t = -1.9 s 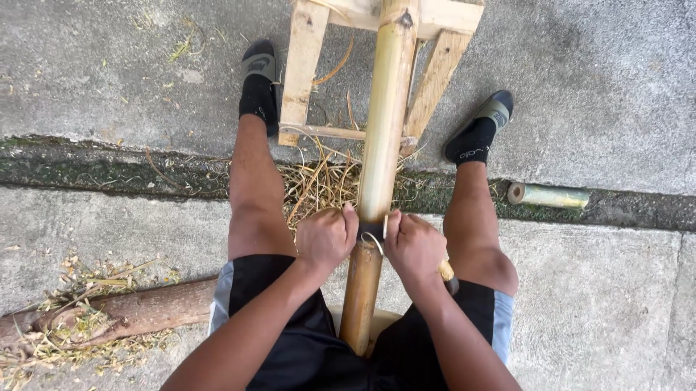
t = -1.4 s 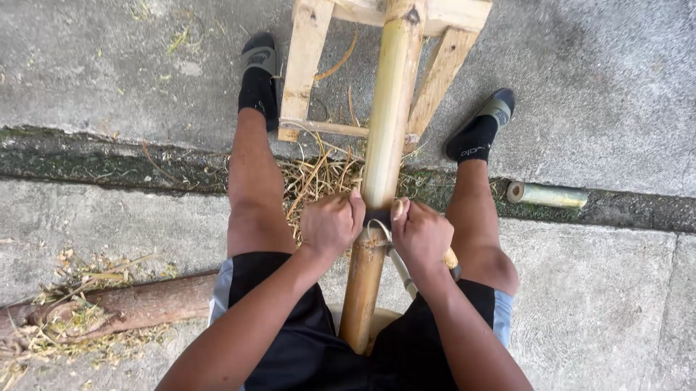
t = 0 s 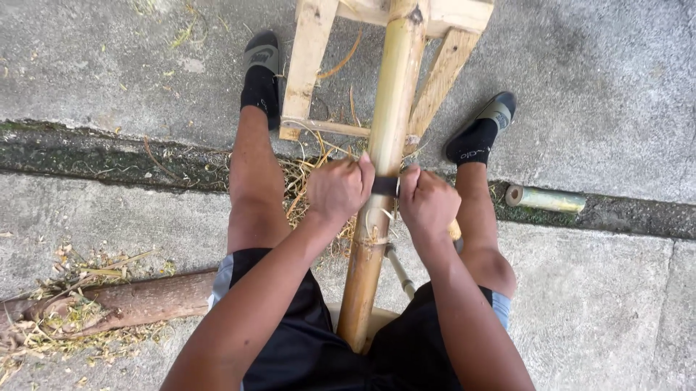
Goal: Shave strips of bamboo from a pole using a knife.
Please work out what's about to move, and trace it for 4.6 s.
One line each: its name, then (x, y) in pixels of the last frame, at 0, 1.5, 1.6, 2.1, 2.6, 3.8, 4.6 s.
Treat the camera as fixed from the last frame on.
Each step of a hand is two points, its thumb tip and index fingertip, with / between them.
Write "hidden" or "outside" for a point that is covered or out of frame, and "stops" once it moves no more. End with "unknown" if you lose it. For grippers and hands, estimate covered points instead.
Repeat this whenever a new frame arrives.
curved knife with wooden handle: (385, 186) (377, 206) (378, 193) (378, 197) (378, 213) (374, 232) (374, 232)
left hand: (366, 157)/(357, 185) (357, 178)/(350, 206) (357, 167)/(350, 197) (358, 171)/(351, 198) (357, 187)/(349, 217) (355, 201)/(346, 231) (355, 199)/(344, 229)
right hand: (413, 168)/(414, 191) (404, 185)/(407, 208) (405, 175)/(407, 197) (405, 179)/(407, 202) (402, 195)/(405, 216) (398, 210)/(399, 230) (398, 206)/(400, 228)

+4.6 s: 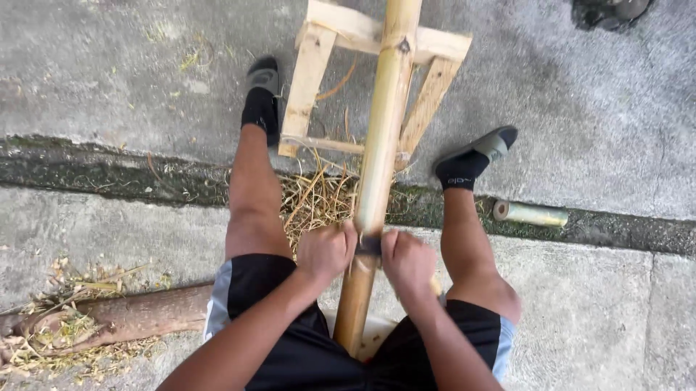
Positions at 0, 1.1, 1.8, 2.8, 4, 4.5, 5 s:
curved knife with wooden handle: (371, 247) (428, 235) (426, 75) (412, 60) (412, 59) (411, 61) (410, 70)
left hand: (352, 215)/(342, 244) (424, 231)/(414, 196) (431, 29)/(409, 39) (397, 24)/(380, 60) (394, 26)/(379, 65) (395, 27)/(379, 64) (394, 39)/(378, 76)
right hand: (393, 222)/(396, 243) (417, 219)/(427, 249) (451, 53)/(439, 91) (441, 34)/(433, 63) (440, 36)/(431, 71) (439, 39)/(432, 69) (437, 50)/(430, 79)

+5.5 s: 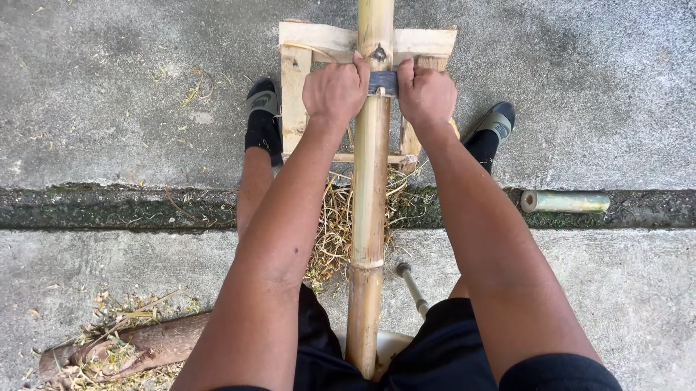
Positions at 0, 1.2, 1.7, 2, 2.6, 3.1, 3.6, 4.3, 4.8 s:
curved knife with wooden handle: (384, 84) (384, 160) (378, 229) (378, 251) (376, 228) (371, 277) (391, 150) (404, 52) (399, 62)
left hand: (360, 55)/(351, 95) (361, 136)/(353, 173) (357, 205)/(349, 239) (355, 229)/(347, 256) (353, 216)/(346, 251) (352, 251)/(341, 284) (372, 123)/(357, 157) (391, 13)/(373, 48) (380, 30)/(365, 67)
right hand: (407, 58)/(409, 86) (406, 136)/(406, 156) (400, 207)/(400, 222) (397, 227)/(402, 250) (397, 214)/(400, 240) (392, 250)/(396, 256) (413, 130)/(412, 153) (432, 31)/(422, 60) (425, 41)/(418, 70)

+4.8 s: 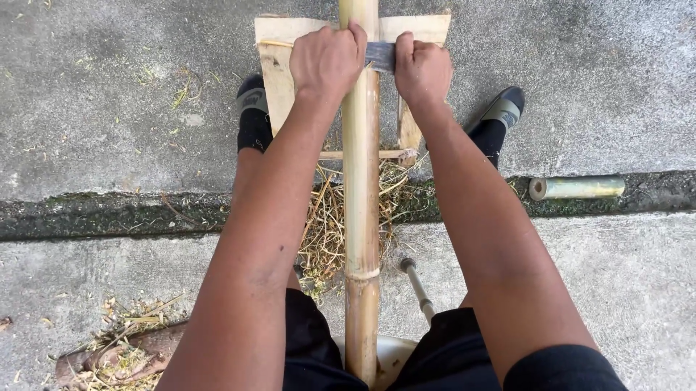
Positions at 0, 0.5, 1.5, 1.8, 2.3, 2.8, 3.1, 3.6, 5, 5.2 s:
curved knife with wooden handle: (381, 56) (376, 85) (370, 187) (369, 237) (368, 243) (366, 275) (366, 256) (390, 68) (383, 126) (380, 153)
left hand: (354, 23)/(343, 64) (350, 55)/(340, 98) (343, 165)/(337, 202) (342, 217)/(334, 254) (343, 230)/(336, 267) (343, 248)/(335, 284) (344, 230)/(336, 263) (374, 23)/(354, 62) (360, 96)/(349, 131) (357, 128)/(346, 161)
right hand: (408, 31)/(403, 62) (400, 57)/(397, 86) (392, 159)/(389, 180) (391, 211)/(391, 238) (390, 225)/(390, 249) (387, 245)/(389, 265) (387, 229)/(391, 245) (418, 50)/(409, 79) (403, 103)/(399, 127) (400, 130)/(397, 155)

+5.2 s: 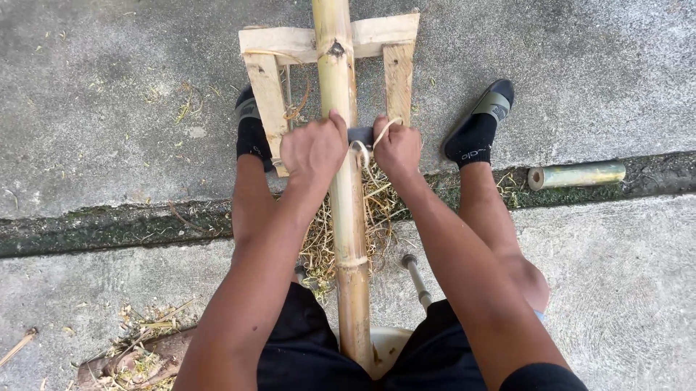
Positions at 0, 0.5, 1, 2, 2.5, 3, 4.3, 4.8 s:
curved knife with wooden handle: (361, 136) (361, 204) (360, 200) (348, 174) (356, 241) (357, 259) (371, 59) (374, 47)
left hand: (334, 111)/(329, 144) (334, 184)/(328, 219) (333, 177)/(328, 205) (322, 152)/(319, 183) (329, 215)/(325, 244) (329, 228)/(324, 262) (356, 14)/(344, 30) unknown
right hand: (379, 113)/(380, 139) (381, 181)/(379, 207) (379, 181)/(382, 205) (370, 152)/(377, 177) (375, 213)/(386, 236) (375, 226)/(383, 247) (393, 50)/(385, 76) (397, 30)/(389, 68)

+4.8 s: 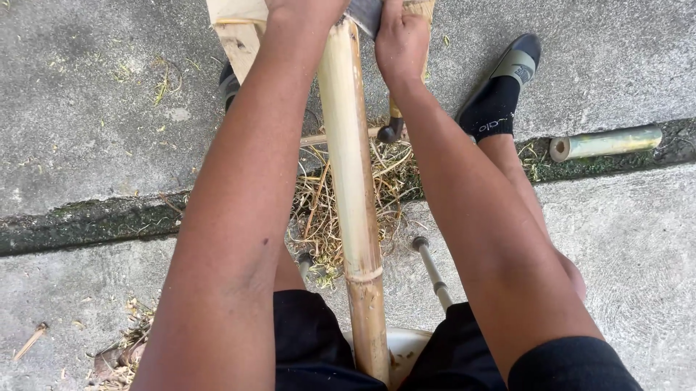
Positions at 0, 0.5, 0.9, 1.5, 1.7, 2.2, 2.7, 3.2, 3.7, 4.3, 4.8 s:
curved knife with wooden handle: (365, 13) (366, 27) (362, 57) (358, 129) (358, 159) (359, 233) (361, 217) (361, 252) (360, 264) (360, 252) (360, 50)
right hand: outside/(386, 39) outside/(385, 45) (387, 29)/(380, 68) (382, 100)/(376, 135) (381, 129)/(374, 163) (382, 202)/(376, 231) (384, 189)/(378, 218) (383, 219)/(382, 247) (383, 229)/(383, 255) (380, 222)/(382, 245) (389, 29)/(382, 68)

